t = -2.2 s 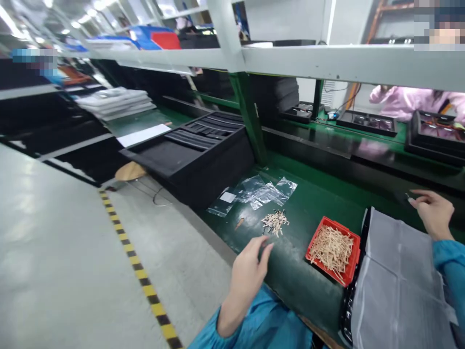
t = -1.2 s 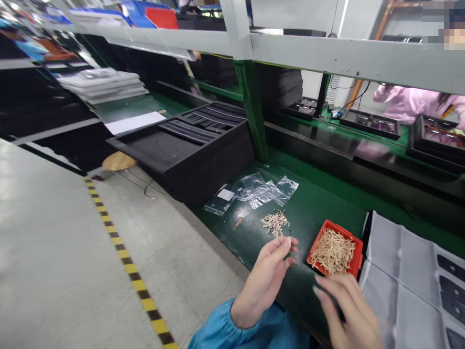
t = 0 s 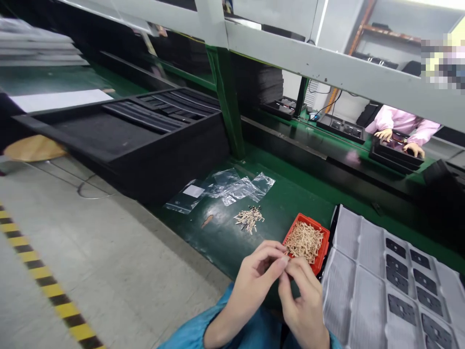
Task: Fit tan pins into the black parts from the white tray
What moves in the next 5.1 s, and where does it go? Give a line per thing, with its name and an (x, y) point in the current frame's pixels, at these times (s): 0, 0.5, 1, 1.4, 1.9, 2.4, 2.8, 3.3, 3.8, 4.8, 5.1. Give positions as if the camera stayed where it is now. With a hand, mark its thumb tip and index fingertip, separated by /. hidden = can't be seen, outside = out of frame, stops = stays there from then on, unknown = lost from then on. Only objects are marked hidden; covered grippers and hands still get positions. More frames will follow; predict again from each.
black plastic part: (401, 309) (401, 309) (401, 309) (401, 311) (355, 281) (304, 272) (306, 276) (306, 276) (307, 280) (313, 275) (320, 285)
small tan pins: (288, 258) (270, 243) hidden hidden hidden hidden hidden hidden hidden hidden hidden
left hand: (288, 259)/(288, 265) (261, 241)/(262, 241) (299, 268)/(298, 246) (294, 266)/(294, 248) (319, 285)/(317, 265) (317, 279)/(319, 278) (315, 277)/(313, 274) (313, 280)/(320, 270) (310, 283)/(320, 273) (303, 263)/(307, 273) (311, 277)/(309, 290)
right hand: (286, 271)/(276, 274) (324, 263)/(325, 247) (364, 291)/(355, 286) (406, 314)/(412, 292) (362, 289)/(372, 278) (322, 275)/(339, 254) (323, 271)/(334, 258) (318, 275)/(315, 280) (320, 276)/(317, 281) (311, 284)/(336, 263) (316, 270)/(325, 254)

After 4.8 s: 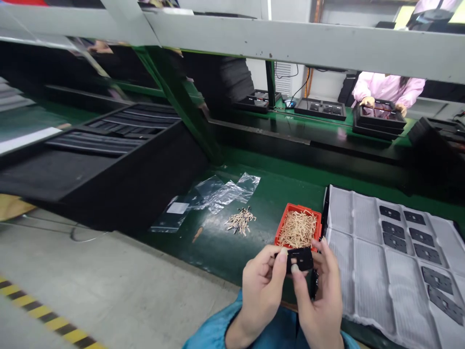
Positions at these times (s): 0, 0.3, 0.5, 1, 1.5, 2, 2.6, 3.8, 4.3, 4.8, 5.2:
black plastic part: (299, 260) (306, 269) (303, 269) (300, 268) (299, 267) (308, 275) (312, 282) (300, 284) hidden hidden hidden
left hand: (286, 251)/(294, 259) (295, 263)/(297, 275) (292, 258)/(293, 268) (289, 260)/(291, 266) (286, 262)/(293, 264) (282, 281)/(300, 281) (285, 287)/(298, 287) (293, 312)/(300, 289) (241, 208)/(235, 205) (242, 207)/(239, 203) (247, 218)/(248, 218)
right hand: (301, 269)/(321, 242) (301, 254)/(310, 236) (319, 253)/(320, 239) (314, 264)/(324, 245) (310, 266)/(310, 245) (314, 280)/(334, 264) (317, 287)/(329, 280) unknown

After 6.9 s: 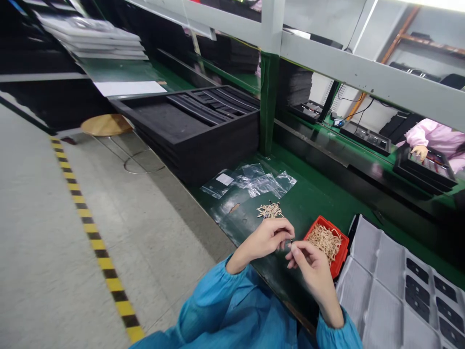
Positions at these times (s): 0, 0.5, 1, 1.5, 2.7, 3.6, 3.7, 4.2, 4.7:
black plastic part: (417, 304) (417, 304) (417, 304) (417, 304) (331, 280) (332, 293) (332, 292) (332, 293) (331, 298)
small tan pins: (291, 243) (293, 247) (304, 262) (386, 279) (375, 285) hidden hidden hidden hidden
left hand: (291, 235)/(292, 240) (277, 214)/(280, 221) (300, 270)/(302, 206) (294, 291)/(304, 216) (353, 273)/(350, 282) (356, 295)/(348, 301) (354, 296)/(347, 302) (352, 294)/(347, 299) (353, 300)/(359, 303)
right hand: (293, 247)/(288, 251) (299, 264)/(293, 262) (320, 278)/(307, 265) (396, 289)/(386, 281) (366, 300)/(374, 291) (356, 293)/(353, 300) (355, 291)/(353, 299) (353, 289)/(350, 296) (356, 293)/(353, 302)

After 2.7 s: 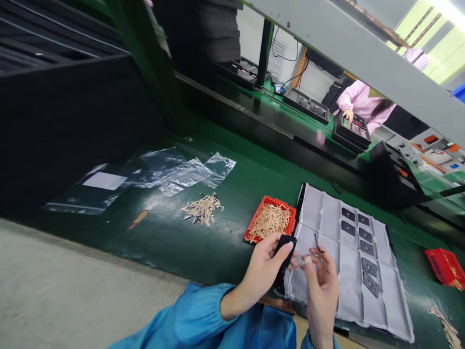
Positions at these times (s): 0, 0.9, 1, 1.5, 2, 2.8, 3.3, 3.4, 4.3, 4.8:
black plastic part: (286, 248) (287, 258) (287, 257) (287, 259) (286, 264) (288, 261) (282, 272) (283, 272) (285, 264) (280, 270)
left hand: (295, 243)/(294, 250) (297, 262)/(292, 269) (296, 264)/(290, 271) (294, 263)/(291, 268) (292, 270)/(300, 269) (273, 262)/(280, 291) (285, 271)/(287, 302) (289, 270)/(288, 293) (288, 268)/(288, 283) (289, 277)/(291, 290)
right hand: (309, 258)/(317, 246) (298, 259)/(297, 265) (297, 259)/(297, 264) (295, 257)/(295, 262) (297, 261)/(296, 268) (293, 281)/(318, 253) (305, 268)/(308, 250) (307, 271)/(309, 253) (304, 278)/(311, 259) (300, 268)/(304, 251)

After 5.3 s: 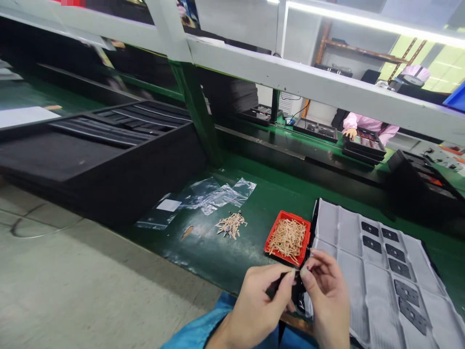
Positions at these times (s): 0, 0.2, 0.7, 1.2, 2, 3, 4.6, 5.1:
black plastic part: (298, 282) (297, 283) (304, 285) (311, 300) (311, 293) (307, 291) hidden hidden
left hand: (295, 274)/(299, 290) (296, 266)/(297, 286) (291, 287)/(308, 285) (290, 300)/(307, 297) (285, 292)/(309, 292) (287, 301)/(299, 294) (280, 255)/(283, 229) (224, 225)/(223, 227)
right hand: (306, 271)/(312, 256) (310, 283)/(323, 268) (317, 282)/(329, 265) (324, 307)/(333, 303) (325, 298)/(365, 293) (323, 302)/(317, 295) (332, 226)/(328, 220) unknown

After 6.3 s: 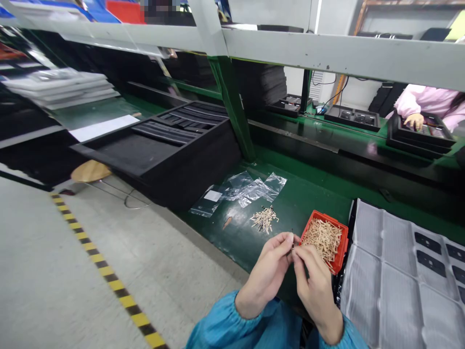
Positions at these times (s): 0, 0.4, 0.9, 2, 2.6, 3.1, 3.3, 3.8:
black plastic part: (431, 264) (431, 264) (431, 264) (436, 266) (350, 283) (342, 291) (348, 286) (353, 285)
small tan pins: (294, 245) (307, 252) (302, 244) hidden (365, 268) (377, 261) (387, 268) hidden
left hand: (297, 237)/(298, 242) (308, 253)/(306, 256) (296, 238)/(297, 239) (312, 245)/(310, 232) (358, 273)/(346, 279) (366, 312)/(355, 303) (360, 291)/(347, 289) (368, 290)/(360, 286)
right hand: (298, 258)/(288, 252) (306, 263)/(298, 260) (323, 260)/(327, 245) (436, 259)/(445, 252) (345, 286)/(363, 271) (364, 285)/(377, 266) (368, 287)/(383, 272) (367, 290)/(363, 293)

